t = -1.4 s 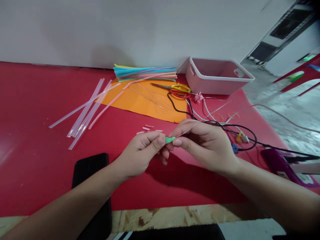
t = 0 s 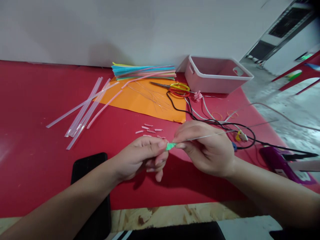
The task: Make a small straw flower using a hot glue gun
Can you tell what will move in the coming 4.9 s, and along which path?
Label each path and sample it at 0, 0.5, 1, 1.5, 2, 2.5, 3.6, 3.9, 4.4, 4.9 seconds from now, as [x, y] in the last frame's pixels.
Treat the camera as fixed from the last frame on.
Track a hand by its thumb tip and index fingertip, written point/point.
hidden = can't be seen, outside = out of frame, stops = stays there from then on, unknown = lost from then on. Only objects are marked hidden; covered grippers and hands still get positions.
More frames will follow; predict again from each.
green bud on a wire stem: [170, 146] [152, 127] [152, 118] [156, 123] [145, 118] [160, 123] [180, 147] [177, 146] [180, 164] [178, 155]
blue hot glue gun: [234, 147] [234, 147] [234, 147] [205, 143] [200, 132] stops
short pink straw piece: hidden [169, 143] [169, 143] [169, 143] [163, 143] [173, 126] [193, 152] [194, 151] [190, 152] [189, 151]
left hand: [174, 142]/[158, 165] [165, 130]/[158, 131] [156, 119]/[155, 126] [159, 127]/[154, 134] [148, 121]/[147, 130] [165, 126]/[166, 133] [186, 154]/[185, 155] [183, 151]/[182, 153] [178, 157]/[193, 156] [180, 154]/[183, 157]
right hand: [177, 143]/[171, 149] [175, 137]/[164, 136] [227, 158]/[212, 144] [204, 141]/[195, 139] [170, 141]/[166, 143] [178, 127]/[176, 129] [198, 149]/[197, 154] [197, 154]/[196, 148] [201, 148]/[207, 156] [193, 151]/[193, 150]

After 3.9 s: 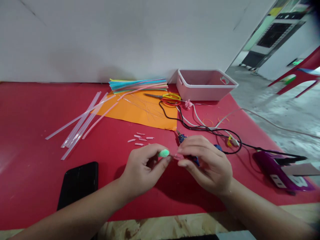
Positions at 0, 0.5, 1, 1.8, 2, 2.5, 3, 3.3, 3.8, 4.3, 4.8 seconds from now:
green bud on a wire stem: [165, 153] [165, 171] [165, 162] [173, 156] [171, 152] [172, 156] [174, 159] [176, 162] [177, 169] [145, 128] [120, 117]
short pink straw piece: [177, 157] [176, 158] [173, 156] [176, 153] [174, 153] [175, 157] [176, 158] [178, 160] [178, 171] [167, 159] [165, 161]
left hand: [170, 158]/[170, 160] [165, 164]/[177, 163] [167, 161]/[170, 164] [168, 152]/[174, 156] [168, 151]/[172, 158] [171, 160]/[174, 167] [167, 161]/[171, 170] [165, 164]/[169, 174] [164, 167]/[180, 167] [147, 130]/[148, 135] [127, 119]/[127, 122]
right hand: [180, 160]/[178, 155] [185, 155]/[189, 162] [177, 158]/[176, 156] [181, 155]/[180, 155] [179, 156]/[177, 156] [178, 159]/[175, 159] [179, 161]/[177, 161] [182, 162]/[179, 164] [183, 179]/[182, 178] [175, 160]/[171, 160] [212, 149]/[199, 141]

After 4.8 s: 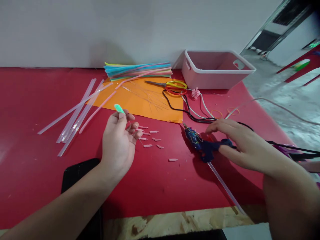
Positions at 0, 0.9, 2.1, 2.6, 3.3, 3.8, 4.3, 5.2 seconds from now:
green bud on a wire stem: [119, 109] [170, 129] [171, 130] [171, 129] [171, 130] [171, 130] [171, 129] [165, 129]
blue hot glue gun: [202, 145] [224, 158] [227, 156] [227, 156] [228, 157] [228, 158] [225, 157] [187, 137]
left hand: [127, 111]/[127, 115] [166, 135]/[164, 136] [168, 137]/[165, 137] [168, 136]/[165, 138] [166, 137]/[165, 139] [166, 136]/[166, 139] stops
right hand: [221, 144]/[208, 135] [210, 157]/[206, 149] [215, 153]/[210, 150] [213, 154]/[211, 151] [214, 154]/[213, 152] [215, 156]/[213, 154] [213, 156]/[209, 150] [175, 160]/[172, 161]

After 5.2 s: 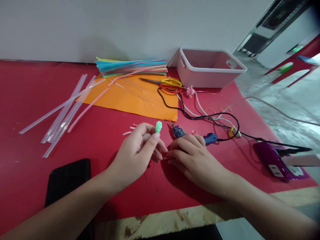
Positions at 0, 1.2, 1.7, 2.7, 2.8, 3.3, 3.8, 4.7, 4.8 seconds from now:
green bud on a wire stem: [158, 127] [174, 147] [174, 146] [174, 150] [177, 151] [181, 157] [182, 157] [178, 154] [178, 153]
short pink straw piece: [166, 159] [179, 148] [180, 147] [181, 151] [183, 153] [185, 158] [188, 161] [185, 157] [184, 156]
left hand: [161, 132]/[159, 138] [168, 153]/[168, 154] [169, 152]/[175, 146] [171, 155]/[174, 151] [173, 157]/[176, 154] [174, 161]/[179, 157] [174, 162]/[180, 155] [176, 159]/[179, 152] [175, 158]/[178, 152]
right hand: [169, 159]/[167, 159] [185, 147]/[182, 148] [185, 147]/[185, 149] [188, 150]/[183, 150] [189, 151]/[184, 152] [194, 153]/[187, 158] [196, 153]/[191, 161] [191, 152]/[186, 156] [193, 153]/[187, 152]

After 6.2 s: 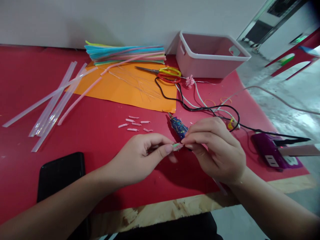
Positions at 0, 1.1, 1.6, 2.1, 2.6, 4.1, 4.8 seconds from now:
green bud on a wire stem: [176, 146] [159, 119] [160, 122] [160, 122] [161, 123] [162, 122] [164, 125]
blue hot glue gun: [179, 128] [218, 136] [213, 139] [214, 138] [216, 137] [219, 142] [225, 139]
short pink straw piece: [180, 147] [160, 113] [161, 115] [161, 116] [162, 116] [161, 116] [165, 117]
left hand: [175, 146]/[178, 155] [161, 124]/[157, 128] [159, 127]/[157, 131] [158, 127]/[156, 131] [161, 127]/[156, 133] [162, 128]/[159, 136] [165, 130]/[159, 140]
right hand: [188, 141]/[182, 144] [204, 139]/[201, 128] [206, 139]/[202, 134] [207, 138]/[204, 136] [208, 138]/[208, 137] [209, 142]/[205, 132] [210, 141]/[206, 138]

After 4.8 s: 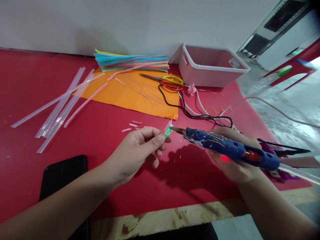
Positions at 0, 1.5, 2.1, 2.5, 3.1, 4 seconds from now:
green bud on a wire stem: [169, 131] [171, 134] [175, 137] [155, 116] [136, 104] [162, 123]
blue hot glue gun: [227, 147] [236, 154] [238, 160] [225, 143] [190, 140] [190, 140]
short pink straw piece: [169, 124] [172, 126] [176, 128] [153, 108] [132, 97] [164, 116]
short pink straw piece: hidden hidden hidden hidden [154, 143] [171, 143]
left hand: [169, 137]/[163, 146] [171, 139]/[168, 149] [175, 142]/[173, 151] [160, 124]/[158, 130] [141, 111]/[141, 116] [173, 140]/[165, 129]
right hand: [212, 149]/[208, 146] [215, 150]/[211, 143] [215, 153]/[211, 150] [209, 146]/[206, 136] [179, 138]/[175, 138] [177, 141]/[174, 147]

